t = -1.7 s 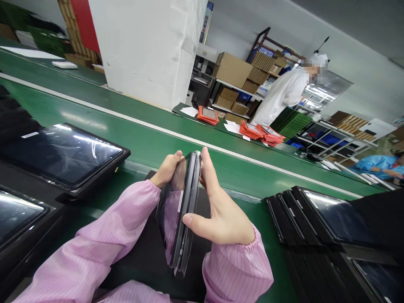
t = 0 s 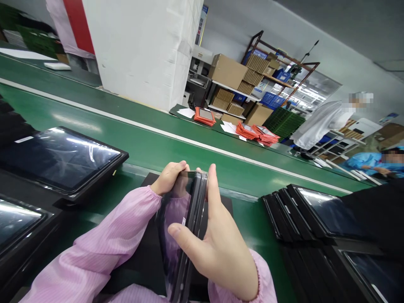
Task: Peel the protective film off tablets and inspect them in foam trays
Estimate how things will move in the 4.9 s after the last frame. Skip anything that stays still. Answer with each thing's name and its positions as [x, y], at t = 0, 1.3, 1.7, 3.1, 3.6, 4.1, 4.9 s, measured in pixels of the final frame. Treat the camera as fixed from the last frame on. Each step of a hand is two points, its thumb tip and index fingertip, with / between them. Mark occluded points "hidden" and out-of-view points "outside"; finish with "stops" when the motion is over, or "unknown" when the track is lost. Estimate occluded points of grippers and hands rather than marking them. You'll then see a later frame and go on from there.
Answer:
pair of black tablets: [182, 234] [196, 208] [196, 208] [173, 212] [176, 204] [169, 206] [165, 201]
left hand: [188, 159]/[184, 178] [193, 165]/[192, 176] [191, 164]/[191, 175] [168, 135]/[175, 154] [176, 148]/[177, 158] [170, 146]/[179, 155] [164, 140]/[175, 148]
right hand: [169, 224]/[212, 161] [232, 188]/[212, 176] [230, 189]/[209, 177] [157, 258]/[189, 219] unknown

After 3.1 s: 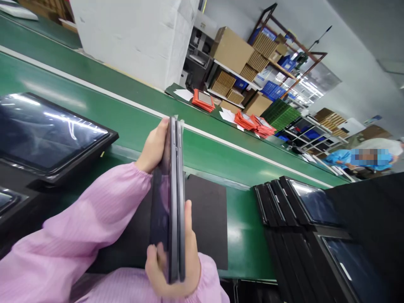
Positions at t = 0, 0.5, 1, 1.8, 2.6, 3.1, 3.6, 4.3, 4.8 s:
pair of black tablets: [170, 200] [174, 191] [166, 193] [161, 188] [164, 188] [165, 186] [166, 184] [168, 192] [170, 195]
left hand: [168, 115]/[174, 138] [176, 131]/[176, 143] [168, 128]/[177, 139] [162, 121]/[174, 132] [162, 120]/[175, 133] [164, 121]/[175, 134] [165, 122]/[175, 132] [169, 124]/[177, 136] [174, 128]/[183, 129]

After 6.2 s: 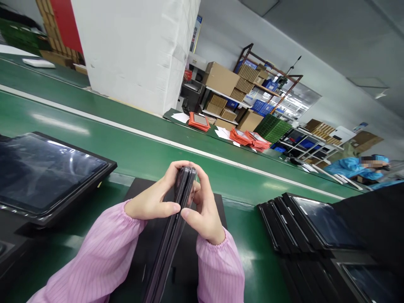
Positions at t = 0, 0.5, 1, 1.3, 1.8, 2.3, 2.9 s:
pair of black tablets: [168, 234] [170, 234] [178, 239] [179, 241] [183, 237] [185, 233] [187, 226]
left hand: [186, 207]/[194, 168] [189, 206]/[193, 172] [193, 202]/[198, 182] [192, 202]/[198, 181] [188, 184]/[200, 181] [192, 191]/[203, 185] [194, 181]/[206, 178]
right hand: [176, 210]/[189, 164] [179, 211]/[188, 169] [190, 205]/[193, 183] [192, 204]/[195, 184] [201, 202]/[199, 183] [195, 207]/[201, 186] [214, 186]/[201, 177]

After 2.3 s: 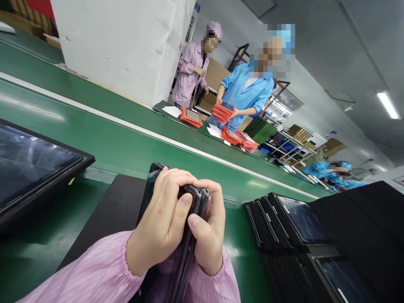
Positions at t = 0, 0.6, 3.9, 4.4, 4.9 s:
pair of black tablets: [175, 244] [178, 234] hidden hidden [168, 247]
left hand: [185, 193]/[197, 186] [187, 181]/[200, 178] unknown
right hand: [187, 213]/[195, 189] [209, 188]/[195, 177] outside outside outside/[283, 298]

